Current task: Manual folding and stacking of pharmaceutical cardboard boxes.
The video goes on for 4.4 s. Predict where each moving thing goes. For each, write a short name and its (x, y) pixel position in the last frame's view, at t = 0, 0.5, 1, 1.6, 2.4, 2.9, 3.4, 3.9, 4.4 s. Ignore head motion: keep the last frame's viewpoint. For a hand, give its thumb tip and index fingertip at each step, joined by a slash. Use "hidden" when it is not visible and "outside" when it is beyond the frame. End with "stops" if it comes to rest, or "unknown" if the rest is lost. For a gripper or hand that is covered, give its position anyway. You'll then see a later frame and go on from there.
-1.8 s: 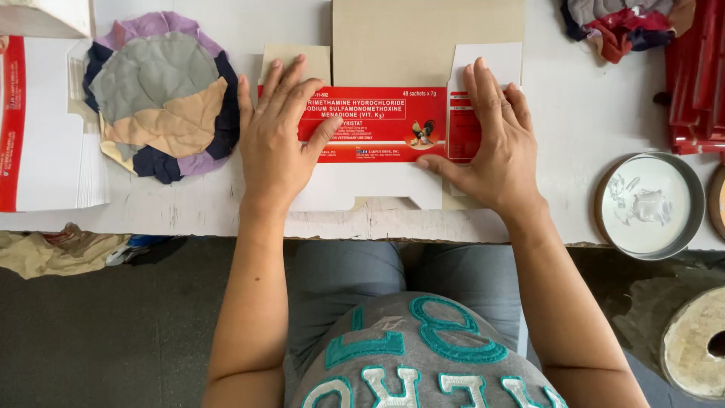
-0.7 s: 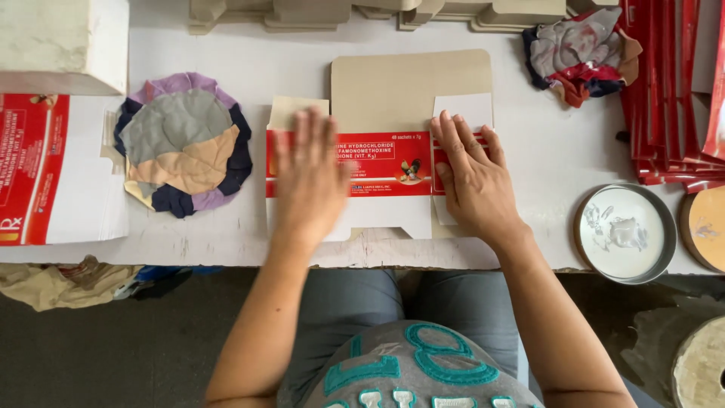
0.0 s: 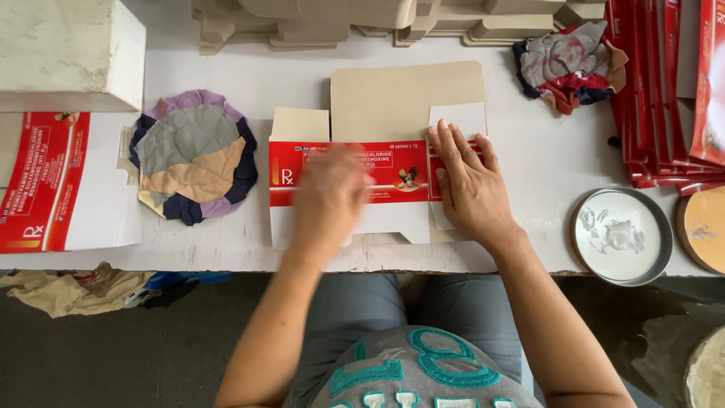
left hand: (372, 188)/(366, 174) (325, 166)/(325, 133) (320, 161)/(320, 128) (286, 151)/(280, 129) (328, 158)/(320, 134) (368, 152)/(366, 115) (411, 141)/(406, 134) (413, 142)/(406, 133) (416, 146)/(408, 135)
right hand: (443, 168)/(438, 126) (446, 163)/(440, 110) unknown

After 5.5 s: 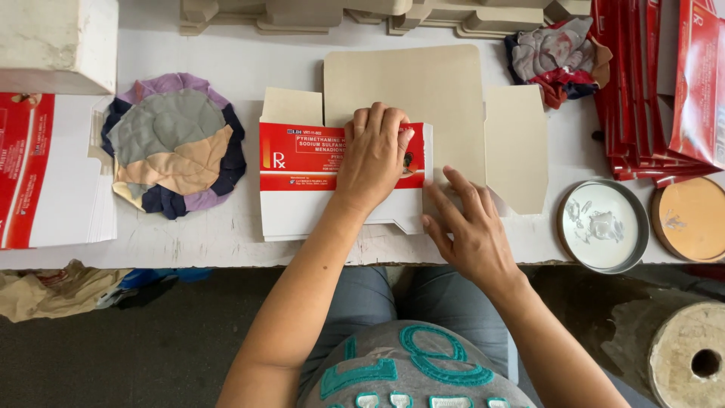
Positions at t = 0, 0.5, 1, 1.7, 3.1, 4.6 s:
round patchwork cloth pad: (173, 145) (173, 145) (173, 145) (173, 145) (173, 145) (375, 235)
left hand: (413, 131)/(403, 124) (411, 129)/(402, 125) (409, 129)/(402, 122) (403, 134)/(401, 127) (332, 160)/(299, 114) (412, 234)/(424, 203)
right hand: (426, 218)/(429, 182) (424, 221)/(430, 183) (513, 182)/(548, 145) (437, 161)/(443, 120) (406, 204)/(450, 119) (446, 172)/(449, 127)

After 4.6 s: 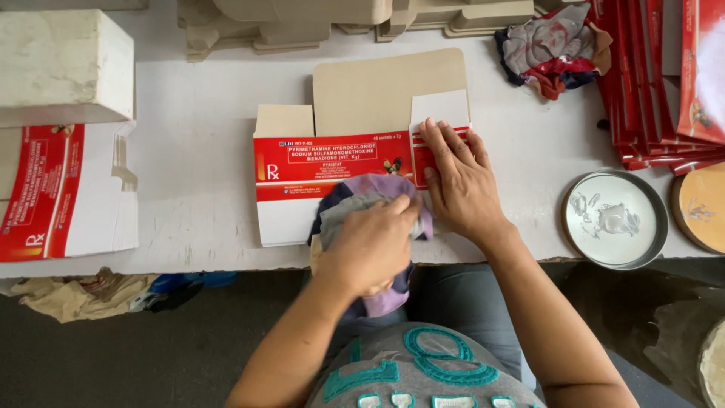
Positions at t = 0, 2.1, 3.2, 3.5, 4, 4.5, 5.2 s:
round patchwork cloth pad: (365, 232) (193, 149) stops
left hand: (399, 230)/(410, 200) (418, 181)/(411, 129) (273, 129)/(276, 109) (313, 139)/(305, 126) (375, 131)/(372, 114) (397, 128)/(389, 122) (403, 127)/(391, 123)
right hand: (430, 168)/(429, 125) outside (414, 178)/(424, 128) (396, 196)/(430, 125) (397, 197)/(432, 126) (575, 231)/(615, 203) (530, 206)/(544, 177)

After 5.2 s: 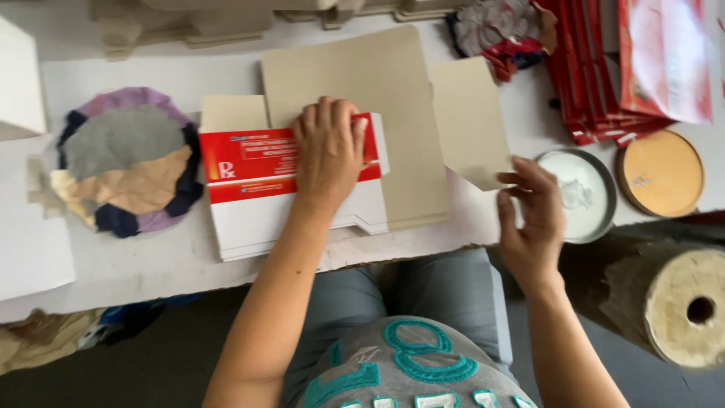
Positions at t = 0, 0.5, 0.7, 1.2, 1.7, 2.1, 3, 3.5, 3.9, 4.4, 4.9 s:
left hand: (365, 119)/(352, 114) (367, 124)/(354, 116) (366, 125)/(354, 118) (367, 122)/(354, 120) (366, 122)/(353, 121) (365, 122)/(352, 121) (360, 126)/(354, 121) (368, 129)/(358, 125) (371, 130)/(358, 125) (403, 209)/(379, 156) (272, 157)/(237, 115)
right hand: (500, 192)/(511, 162) (394, 150)/(371, 120) (394, 150)/(370, 120) (412, 202)/(384, 176) (385, 206)/(375, 169) (386, 214)/(381, 180) (392, 155)/(404, 99) (360, 204)/(384, 114) (359, 215)/(384, 112) (394, 157)/(396, 107) (362, 205)/(397, 101)

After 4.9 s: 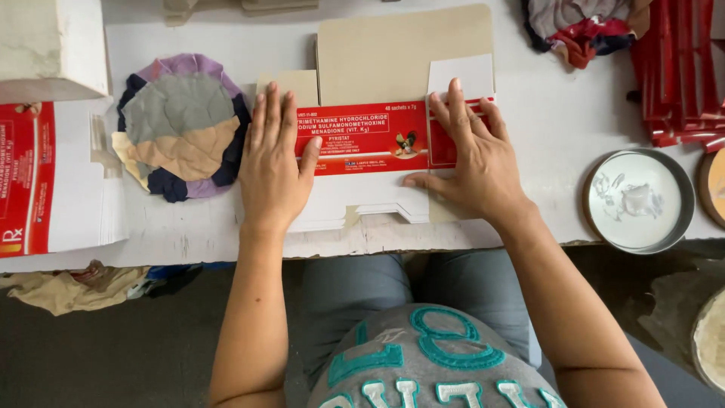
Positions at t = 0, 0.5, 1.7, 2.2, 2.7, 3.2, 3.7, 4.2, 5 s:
red and white medicine carton: hidden hidden (402, 127) (384, 124) (383, 135) (366, 133) (382, 133) stops
left hand: (320, 138)/(289, 94) (397, 138)/(412, 110) (397, 124)/(382, 72) (215, 103)/(213, 76) (326, 131)/(313, 106) (359, 127)/(359, 95) (394, 112)/(384, 103) (403, 114)/(388, 109) (406, 120)/(396, 110)
right hand: (405, 192)/(453, 87) (403, 193)/(446, 90) (426, 232)/(410, 184) (411, 168)/(419, 105) (410, 189)/(420, 111) (393, 192)/(409, 110) (584, 226)/(634, 196) (585, 211)/(624, 179) (405, 167)/(417, 113)

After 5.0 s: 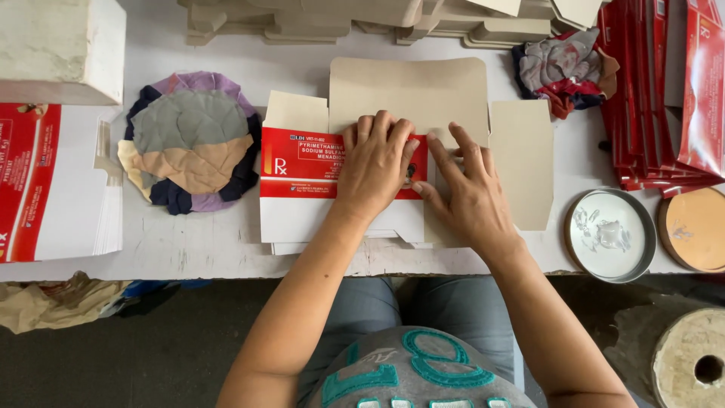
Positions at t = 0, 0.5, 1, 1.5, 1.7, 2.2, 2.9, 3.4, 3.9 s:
right hand: (416, 186)/(432, 136) (417, 242)/(432, 196) (433, 238)/(448, 194) (465, 234)/(482, 181) (550, 194)/(581, 162) (446, 177)/(458, 134) (404, 228)/(454, 138) (404, 234)/(452, 139) (442, 181)/(452, 134)

